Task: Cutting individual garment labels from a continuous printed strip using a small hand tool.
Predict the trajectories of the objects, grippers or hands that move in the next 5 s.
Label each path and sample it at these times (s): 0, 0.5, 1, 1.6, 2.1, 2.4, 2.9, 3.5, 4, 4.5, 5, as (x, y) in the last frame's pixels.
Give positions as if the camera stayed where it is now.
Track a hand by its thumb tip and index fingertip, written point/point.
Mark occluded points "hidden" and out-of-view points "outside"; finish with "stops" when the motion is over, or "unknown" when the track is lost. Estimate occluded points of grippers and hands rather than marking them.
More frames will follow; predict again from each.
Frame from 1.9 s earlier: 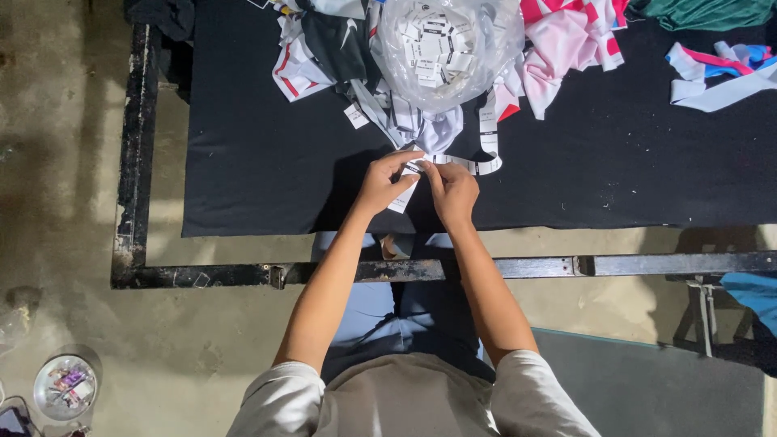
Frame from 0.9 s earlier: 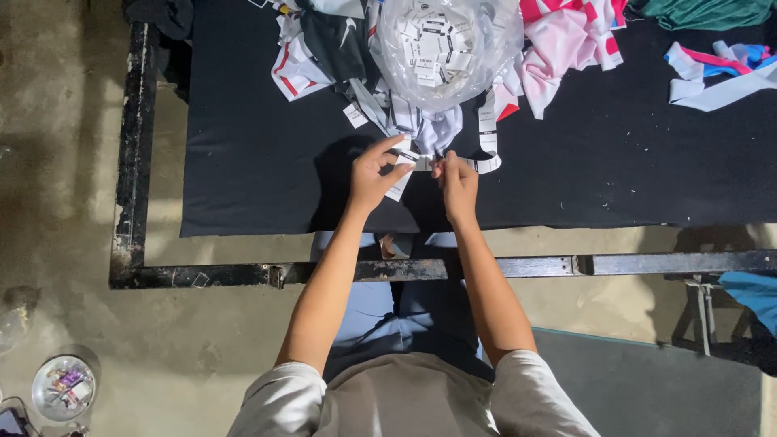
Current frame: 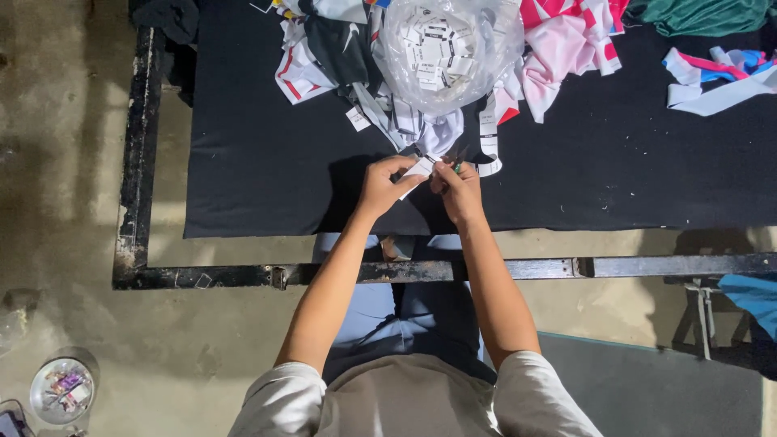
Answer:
green and red thread snips: (458, 163) (461, 163) (462, 164) (460, 164) (489, 153) (501, 113) (458, 60) (532, 142) (543, 154) stops
long white printed label strip: (487, 169) (487, 169) (487, 169) (487, 169) (487, 169) (445, 165) (438, 163) (455, 166) (425, 156) (374, 162) (379, 187)
bunch of cut white labels: (416, 174) (415, 166) (415, 169) (414, 159) (446, 132) (462, 90) (433, 58) hidden hidden hidden hidden
left hand: (428, 177)/(420, 161) (417, 167)/(414, 162) (415, 166)/(413, 160) (394, 150)/(397, 144) (398, 148)/(399, 143) (413, 162)/(417, 159) (408, 162)/(412, 157) (409, 157)/(412, 149) (384, 149)/(388, 140) (302, 149)/(299, 143) (343, 135)/(309, 119)
right hand: (435, 161)/(439, 172) (440, 161)/(443, 167) (440, 161)/(441, 163) (439, 165)/(441, 161) (471, 153)/(473, 155) (483, 111)/(484, 116) (441, 72)/(445, 71) (523, 149)/(546, 132) (448, 147)/(458, 130) (409, 169)/(422, 158) (415, 159)/(411, 158)

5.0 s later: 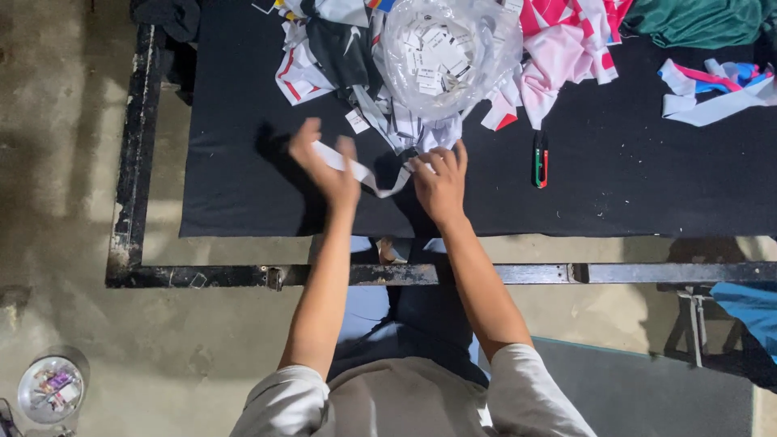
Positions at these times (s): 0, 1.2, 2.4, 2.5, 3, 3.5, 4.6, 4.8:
long white printed label strip: (379, 191) (440, 191) (412, 156) (412, 156) (404, 150) (414, 160) (406, 149) (414, 151)
left hand: (344, 138)/(310, 121) (422, 217)/(429, 214) (399, 159)/(404, 166) (392, 153)/(404, 166) (392, 152)/(387, 157) (410, 168)/(404, 158) (393, 152)/(389, 142) (403, 160)/(398, 149)
right hand: (414, 164)/(411, 163) (450, 149)/(452, 135) (400, 184)/(385, 182) (400, 185)/(384, 183) (417, 170)/(411, 162) (437, 155)/(428, 142) (421, 165)/(418, 138) (421, 166)/(436, 128)

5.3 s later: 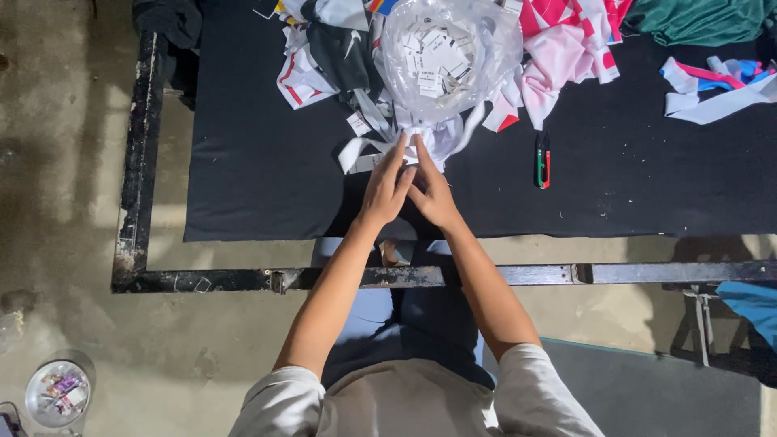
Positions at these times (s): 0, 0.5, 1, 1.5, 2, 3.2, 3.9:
left hand: (413, 165)/(407, 128) (398, 164)/(385, 128) (323, 146)/(330, 122) (327, 143)/(324, 120) (418, 175)/(398, 129) (409, 169)/(399, 131) (378, 152)/(370, 123)
right hand: (406, 184)/(420, 133) (409, 178)/(424, 133) (485, 151)/(513, 131) (499, 152)/(546, 143) (422, 172)/(425, 143) (407, 174)/(427, 132) (434, 162)/(464, 124)

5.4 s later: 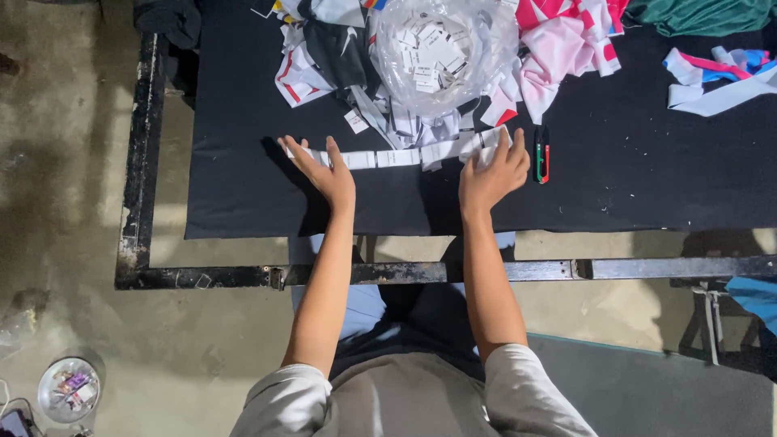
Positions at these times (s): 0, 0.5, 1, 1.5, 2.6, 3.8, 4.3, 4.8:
long white printed label strip: (410, 157) (411, 159) (412, 160) (402, 161) (398, 149) (425, 151) (420, 153) (433, 157)
left hand: (330, 140)/(286, 137) (364, 147)/(322, 127) (407, 173)/(408, 146) (392, 156)/(396, 166) (378, 152)/(379, 157) (349, 141)/(347, 137) (383, 157)/(385, 142) (392, 158)/(388, 138)
right hand: (479, 157)/(503, 129) (471, 151)/(468, 138) (423, 166)/(414, 163) (409, 173)/(402, 170) (434, 161)/(435, 138) (491, 147)/(522, 132) (385, 190)/(393, 149) (401, 178)/(413, 139)

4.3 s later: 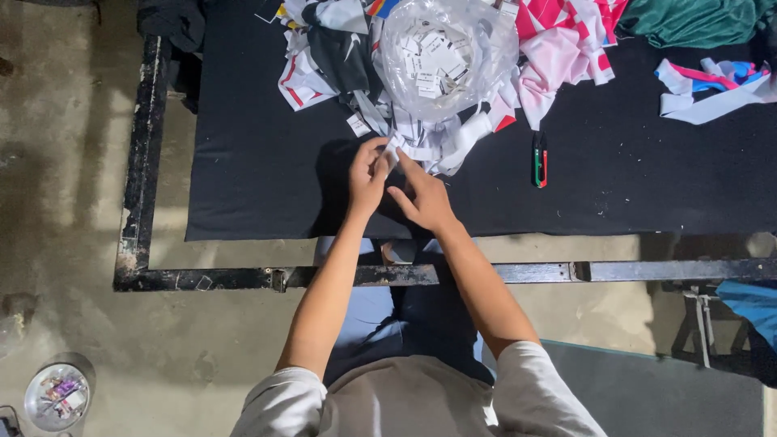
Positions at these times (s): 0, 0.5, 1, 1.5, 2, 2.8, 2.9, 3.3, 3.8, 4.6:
green and red thread snips: (539, 161) (539, 161) (539, 161) (539, 161) (539, 161) (519, 158) (516, 153) (506, 147) (408, 186) (418, 177)
long white printed label strip: (422, 153) (435, 157) (422, 146) (423, 145) (423, 152) (432, 162) (431, 163) (433, 163) (437, 163) (440, 157)
left hand: (385, 156)/(387, 142) (395, 157)/(391, 138) (374, 150)/(365, 139) (337, 147)/(328, 139) (306, 154)/(298, 147) (364, 145)/(354, 131) (362, 147)/(354, 132) (368, 149)/(361, 132) (367, 151)/(359, 135) (386, 158)/(382, 142)
right hand: (388, 188)/(397, 148) (403, 178)/(416, 138) (428, 163)/(450, 127) (474, 153)/(512, 125) (502, 159)/(548, 139) (514, 171)/(520, 157) (514, 170)/(524, 155) (505, 155)/(510, 142) (396, 186)/(397, 152) (416, 171)/(426, 136)

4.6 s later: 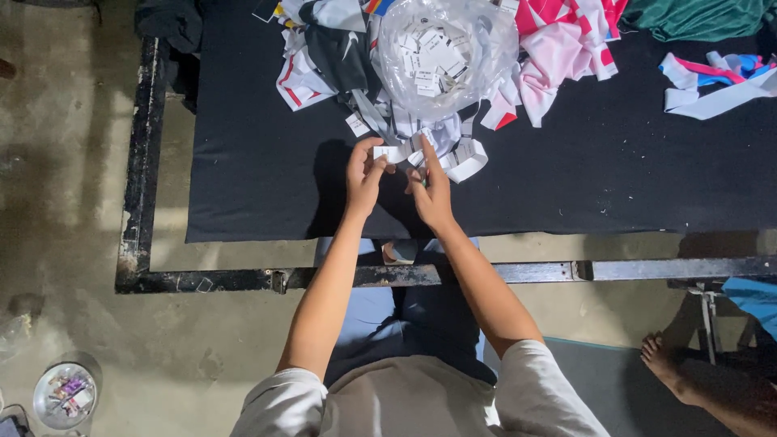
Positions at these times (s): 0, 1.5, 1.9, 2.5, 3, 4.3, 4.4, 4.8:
green and red thread snips: (416, 177) (447, 158) (460, 162) (431, 160) (415, 165) stops
left hand: (385, 157)/(381, 141) (412, 174)/(409, 148) (404, 167)/(401, 139) (399, 160)/(397, 140) (406, 168)/(405, 146) (412, 176)/(414, 152) stops
right hand: (415, 170)/(424, 135) (423, 162)/(414, 147) (443, 151)/(444, 142) (440, 147)/(429, 169) (427, 154)/(428, 181) (419, 156)/(425, 185) stops

